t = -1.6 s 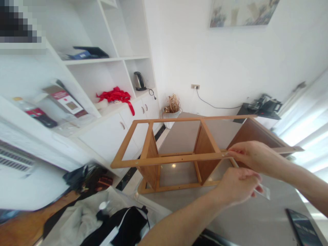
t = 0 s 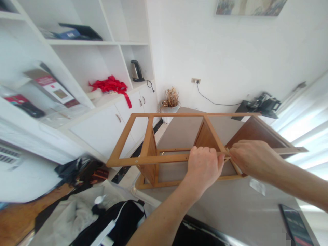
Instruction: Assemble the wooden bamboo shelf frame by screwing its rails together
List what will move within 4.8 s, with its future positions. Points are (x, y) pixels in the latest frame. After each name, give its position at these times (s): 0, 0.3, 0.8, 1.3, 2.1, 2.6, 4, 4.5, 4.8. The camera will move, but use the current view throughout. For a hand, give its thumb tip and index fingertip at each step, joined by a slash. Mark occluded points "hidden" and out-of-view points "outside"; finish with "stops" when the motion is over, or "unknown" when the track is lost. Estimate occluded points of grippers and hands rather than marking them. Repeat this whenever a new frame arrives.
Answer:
bamboo shelf frame: (206, 145) (205, 145) (203, 145) (200, 146) (202, 143) (205, 136) (211, 134) (215, 138) (212, 140)
small metal hex key: (227, 158) (227, 158) (227, 158) (225, 160) (227, 159) (235, 143) stops
left hand: (223, 156)/(213, 159) (223, 157)/(213, 159) (222, 162)/(215, 160) (220, 163)/(214, 159) (217, 161)/(214, 159) (228, 144)/(222, 145) (231, 142)/(225, 143) (235, 146)/(228, 147) (238, 148)/(230, 148)
right hand: (238, 157)/(239, 162) (231, 152)/(242, 163) (229, 153)/(238, 162) (231, 155)/(237, 165) (238, 162)/(238, 168) (239, 143)/(241, 147) (240, 137)/(246, 146) (241, 140)/(244, 147) (242, 141)/(245, 146)

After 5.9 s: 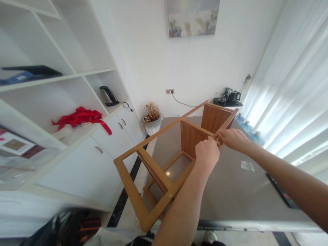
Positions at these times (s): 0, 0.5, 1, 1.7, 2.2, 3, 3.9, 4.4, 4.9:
bamboo shelf frame: (191, 143) (192, 144) (190, 141) (184, 141) (181, 139) (220, 135) (220, 135) (220, 135) (200, 140)
small metal hex key: (216, 139) (216, 138) (216, 139) (254, 123) (242, 145) (298, 157) (293, 154) (294, 157) (275, 143)
left hand: (215, 142)/(211, 144) (216, 142)/(212, 144) (214, 142)/(210, 143) (180, 143)/(181, 140) (173, 130)/(171, 131) (295, 160)/(290, 162) (290, 166)/(284, 158) (297, 163)/(281, 158) (239, 135)/(238, 136)
right hand: (221, 137)/(220, 139) (218, 135)/(220, 139) (219, 136)/(221, 141) (262, 123)/(256, 128) (244, 149)/(243, 156) (304, 160)/(305, 175) (299, 158)/(307, 170) (292, 156)/(302, 174) (278, 144)/(284, 156)

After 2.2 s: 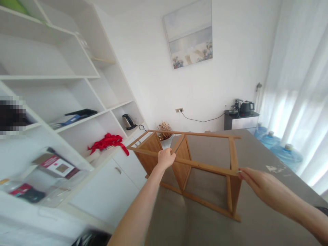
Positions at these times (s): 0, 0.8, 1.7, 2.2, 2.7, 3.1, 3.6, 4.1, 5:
bamboo shelf frame: (181, 162) (200, 165) (200, 165) (200, 165) (196, 165) (193, 168) (181, 170) (185, 170) (184, 168)
small metal hex key: (239, 172) (282, 194) (276, 191) (277, 194) (265, 172) (251, 153) (223, 163) (212, 166) (196, 164)
left hand: (173, 154)/(172, 154) (275, 199)/(272, 200) (273, 206)/(266, 195) (279, 202)/(263, 194) (236, 159)/(236, 159) (232, 178)/(235, 185) (199, 180)/(191, 163) (175, 192)/(178, 174) (183, 182)/(182, 177)
right hand: (240, 176)/(242, 185) (289, 198)/(298, 220) (283, 196)/(293, 212) (275, 192)/(287, 217) (269, 174)/(276, 190) (255, 152)/(252, 164) (225, 162)/(224, 173) (213, 167)/(213, 176) (197, 165)/(202, 171)

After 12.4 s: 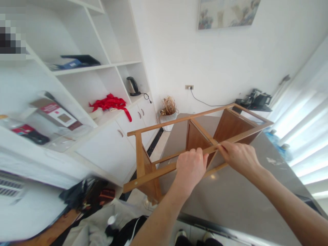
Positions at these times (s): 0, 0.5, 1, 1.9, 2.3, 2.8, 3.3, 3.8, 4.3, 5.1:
bamboo shelf frame: (199, 144) (199, 145) (198, 145) (206, 146) (204, 146) (213, 144) (222, 140) stops
small metal hex key: (218, 144) (218, 146) (218, 144) (230, 124) (211, 125) (245, 145) (270, 179) (271, 183) (270, 184) (273, 184)
left hand: (206, 156)/(200, 158) (206, 156)/(200, 158) (206, 156)/(200, 159) (212, 172)/(205, 162) (212, 174)/(212, 167) (224, 168)/(213, 177) (258, 183)/(233, 176) (257, 182)/(234, 176) (258, 182)/(234, 176) (266, 186)/(244, 176)
right hand: (220, 147)/(225, 151) (220, 147)/(225, 153) (220, 146)/(224, 152) (231, 129)/(228, 132) (216, 129)/(212, 129) (250, 143)/(245, 149) (279, 182)/(271, 189) (278, 187)/(267, 186) (282, 188)/(275, 192) (282, 184)/(286, 199)

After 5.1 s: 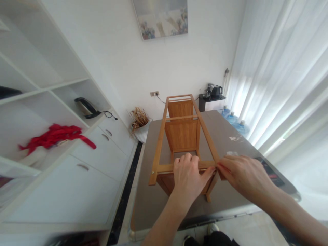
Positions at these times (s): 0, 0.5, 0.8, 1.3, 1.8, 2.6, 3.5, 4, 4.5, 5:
small metal hex key: (217, 165) (222, 163) (222, 163) (220, 163) (220, 164) (218, 169) (225, 170) (227, 171) (223, 168) (221, 168)
left hand: (213, 169)/(199, 167) (211, 168)/(200, 169) (210, 168)/(200, 170) (210, 168)/(199, 169) (210, 169)/(199, 169) (257, 197)/(261, 208) (233, 175)/(235, 191) (232, 176)/(233, 194) (221, 173)/(223, 178) (215, 172)/(214, 169)
right hand: (221, 163)/(227, 173) (225, 162)/(226, 169) (224, 162)/(225, 168) (223, 163)/(227, 172) (224, 164)/(228, 173) (220, 166)/(227, 176) (227, 168)/(218, 168) (228, 166)/(223, 169) (225, 162)/(226, 168) (223, 160)/(225, 165)

